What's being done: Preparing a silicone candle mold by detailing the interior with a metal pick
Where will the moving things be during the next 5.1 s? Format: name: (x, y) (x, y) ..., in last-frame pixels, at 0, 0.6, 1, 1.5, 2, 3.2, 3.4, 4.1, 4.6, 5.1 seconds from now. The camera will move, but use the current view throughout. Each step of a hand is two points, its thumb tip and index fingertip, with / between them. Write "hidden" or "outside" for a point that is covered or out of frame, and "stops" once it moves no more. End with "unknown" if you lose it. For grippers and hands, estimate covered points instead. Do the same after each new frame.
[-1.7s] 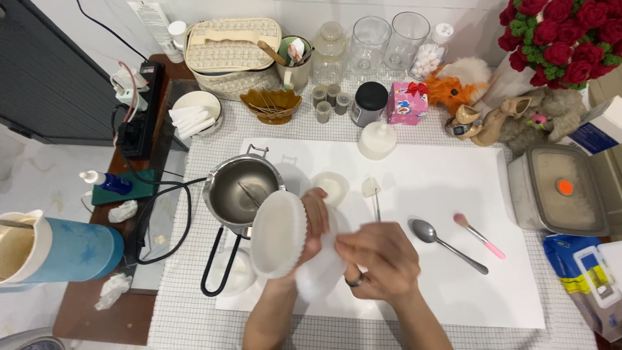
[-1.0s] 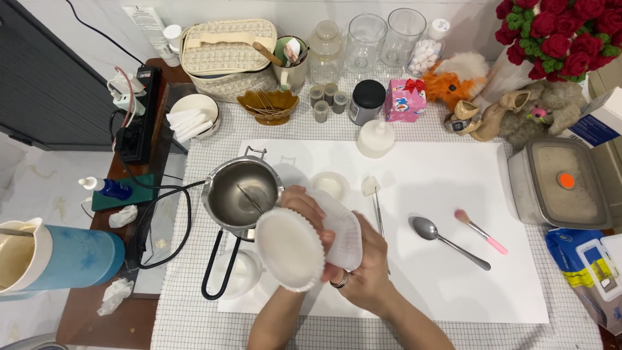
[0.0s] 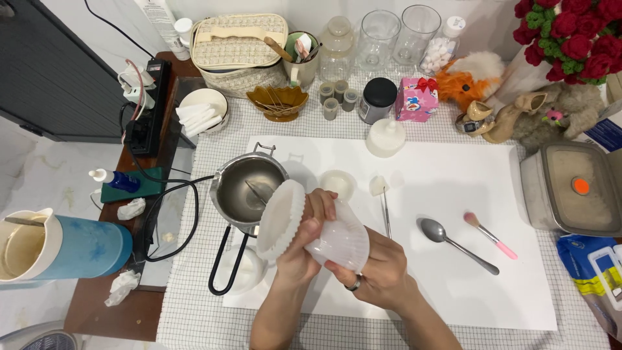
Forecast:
white wax lid with ribbed rim and knob: (282, 220) (288, 214) (292, 213) (302, 215) (308, 219) (378, 200) (399, 211) (411, 233) (406, 231) (379, 214)
translucent silicone mold: (341, 240) (345, 244) (346, 248) (354, 255) (362, 251) (459, 185) (456, 188) (450, 190) (447, 192) (430, 184)
left hand: (319, 222)/(309, 231) (322, 224)/(311, 234) (325, 227)/(312, 236) (334, 236)/(325, 236) (345, 233)/(338, 239) (380, 220)/(381, 196) (377, 222)/(388, 195) (376, 233)/(377, 219) (369, 223)/(374, 211) (360, 200)/(370, 186)
right hand: (334, 260)/(347, 263) (340, 266)/(358, 267) (342, 273)/(360, 272) (349, 280)/(368, 279) (352, 275)/(385, 278) (458, 188)/(468, 200) (465, 186)/(476, 204) (456, 187)/(464, 201) (449, 192)/(456, 202) (457, 203)/(450, 185)

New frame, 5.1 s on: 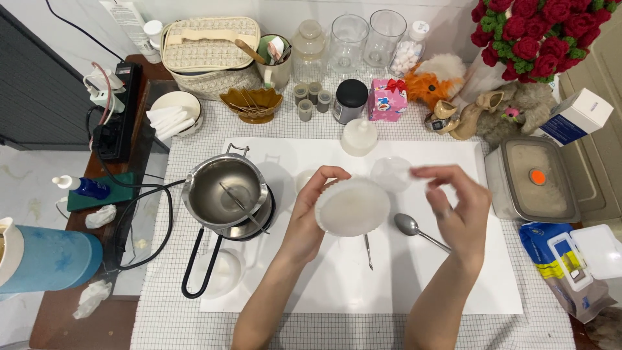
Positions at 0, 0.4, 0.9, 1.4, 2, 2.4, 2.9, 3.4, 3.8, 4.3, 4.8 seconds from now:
white wax lid with ribbed rim and knob: (352, 207) (387, 219) (377, 217) (365, 214) (367, 217) (354, 217) (346, 210) (343, 243) (348, 240) (328, 238) (328, 238)
translucent silicone mold: (394, 173) (394, 173) (394, 173) (394, 173) (394, 173) (394, 173) (394, 173) (389, 176) (391, 178) (376, 175) (381, 179)
left hand: (332, 194)/(342, 181) (343, 191)/(362, 173) (353, 201)/(354, 188) (347, 198)/(344, 189) (347, 201)/(342, 195) (329, 199)/(326, 191) (324, 194)/(323, 186) (344, 226)/(344, 226) (351, 232)/(353, 222) (373, 198)/(368, 177) (365, 197)/(373, 185)
right hand: (421, 192)/(417, 176) (394, 202)/(397, 197) (384, 202)/(387, 197) (382, 204)/(389, 197) (392, 203)/(391, 204) (415, 203)/(396, 205) (424, 174)/(428, 151) (396, 186)/(393, 162) (396, 186)/(402, 174) (377, 187)/(387, 176) (378, 193)/(392, 175)

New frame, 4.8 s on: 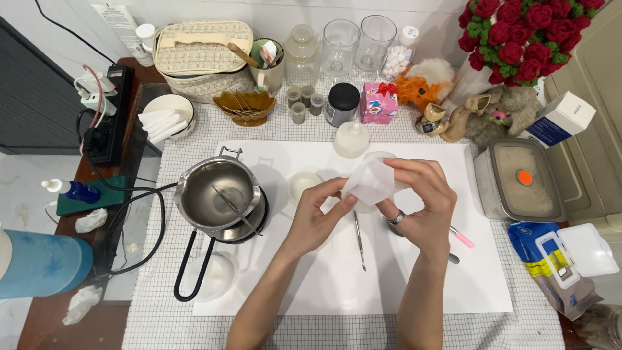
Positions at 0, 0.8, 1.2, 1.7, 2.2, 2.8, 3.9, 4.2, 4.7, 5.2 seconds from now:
white wax lid with ribbed rim and knob: (319, 237) (319, 237) (319, 237) (336, 231) (352, 224) (323, 205) (335, 209) (327, 202) (306, 206) (282, 193)
translucent silicone mold: (370, 179) (383, 183) (404, 183) (398, 177) stops
long thin metal pick: (358, 229) (358, 229) (358, 229) (358, 229) (358, 229) (358, 229) (358, 229) (358, 229) (361, 222) (408, 164)
left hand: (357, 198)/(365, 186) (356, 208)/(357, 177) (347, 219)/(350, 194) (354, 211)/(361, 199) (342, 208)/(344, 176) (365, 226)/(325, 166) (370, 230)/(336, 175) (366, 234)/(315, 162) (354, 230)/(289, 168) (340, 224)/(273, 151)
right hand: (370, 193)/(383, 176) (395, 190)/(411, 179) (416, 184)/(427, 174) (354, 204)/(352, 196) (362, 213)/(362, 209) (353, 200)/(363, 184) (369, 184)/(362, 190) (374, 185)/(383, 198) (361, 209)/(359, 211) (450, 160)/(430, 166)

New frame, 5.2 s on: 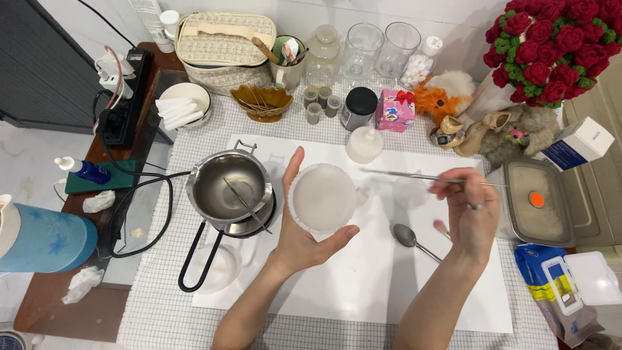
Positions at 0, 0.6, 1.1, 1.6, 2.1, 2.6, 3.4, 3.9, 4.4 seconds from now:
white wax lid with ribbed rim and knob: (322, 198) (328, 199) (334, 201) (317, 206) (321, 212) (341, 226) (342, 258) stops
long thin metal pick: (437, 178) (461, 231) (436, 255) (470, 243) (456, 241) (448, 228) (452, 206) (454, 204) (459, 208)
left hand: (356, 231)/(295, 151) (366, 231)/(288, 156) (365, 229)/(316, 166) (355, 229)/(295, 169) (360, 230)/(301, 180) (365, 274)/(352, 195) (342, 309)/(370, 250) (345, 309)/(368, 249) (348, 308)/(370, 247)
right hand: (470, 176)/(446, 179) (428, 207)/(444, 211) (391, 251)/(387, 240) (422, 214)/(415, 216) (435, 213)/(429, 205) (431, 228)/(406, 222) (426, 222)/(399, 237) (421, 228)/(400, 244) (422, 229)/(403, 247)

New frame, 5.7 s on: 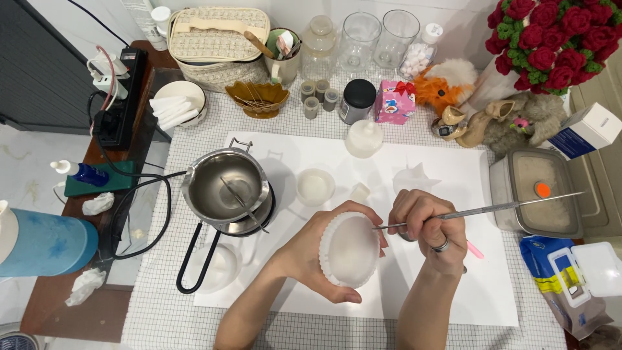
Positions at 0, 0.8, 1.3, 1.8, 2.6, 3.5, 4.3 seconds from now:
white wax lid with ribbed rim and knob: (349, 249) (344, 244) (344, 244) (349, 248) (350, 250) (345, 220) (361, 225)
long thin metal pick: (476, 211) (478, 215) (480, 219) (484, 218) (491, 219) (505, 249) (420, 236)
left hand: (357, 303)/(378, 227) (356, 297)/(371, 218) (359, 294)/(369, 215) (364, 304)/(377, 213) (362, 306)/(380, 216) (364, 264)/(338, 160) (368, 229)/(375, 195)
right hand: (432, 219)/(412, 236) (425, 222)/(407, 238) (428, 223)/(410, 241) (433, 221)/(417, 242) (434, 226)/(418, 247) (465, 234)/(432, 233) (381, 211)/(385, 204)

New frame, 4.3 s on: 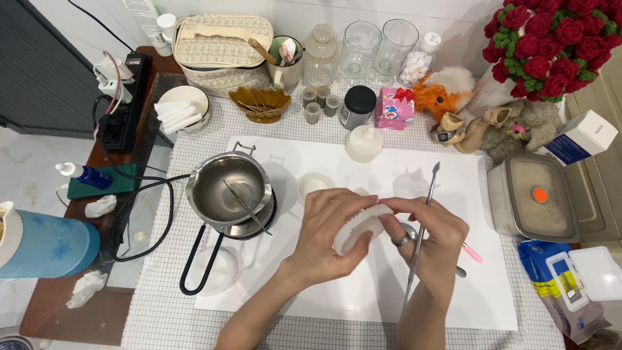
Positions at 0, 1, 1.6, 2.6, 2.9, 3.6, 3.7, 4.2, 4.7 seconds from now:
white wax lid with ribbed rim and knob: (362, 227) (372, 224) (365, 229) (343, 205) (352, 230) (345, 203) (344, 203) (351, 211) (352, 221)
long thin metal pick: (420, 238) (424, 231) (412, 235) (442, 215) (460, 221) (407, 235) (393, 233) (389, 234) (369, 238)
left hand: (369, 232)/(375, 198) (345, 214)/(362, 199) (348, 204)/(370, 173) (307, 190)/(344, 158) (334, 220)/(380, 186) (317, 200)/(343, 162) (320, 206)/(344, 165) (324, 214)/(354, 172) (327, 228)/(361, 186)
right hand: (381, 214)/(386, 207) (388, 202)/(388, 200) (377, 206)/(377, 203) (434, 206)/(428, 184) (447, 218)/(431, 204) (402, 236)/(390, 220) (379, 230)/(372, 226) (367, 237)/(371, 232) (362, 237)/(362, 222)

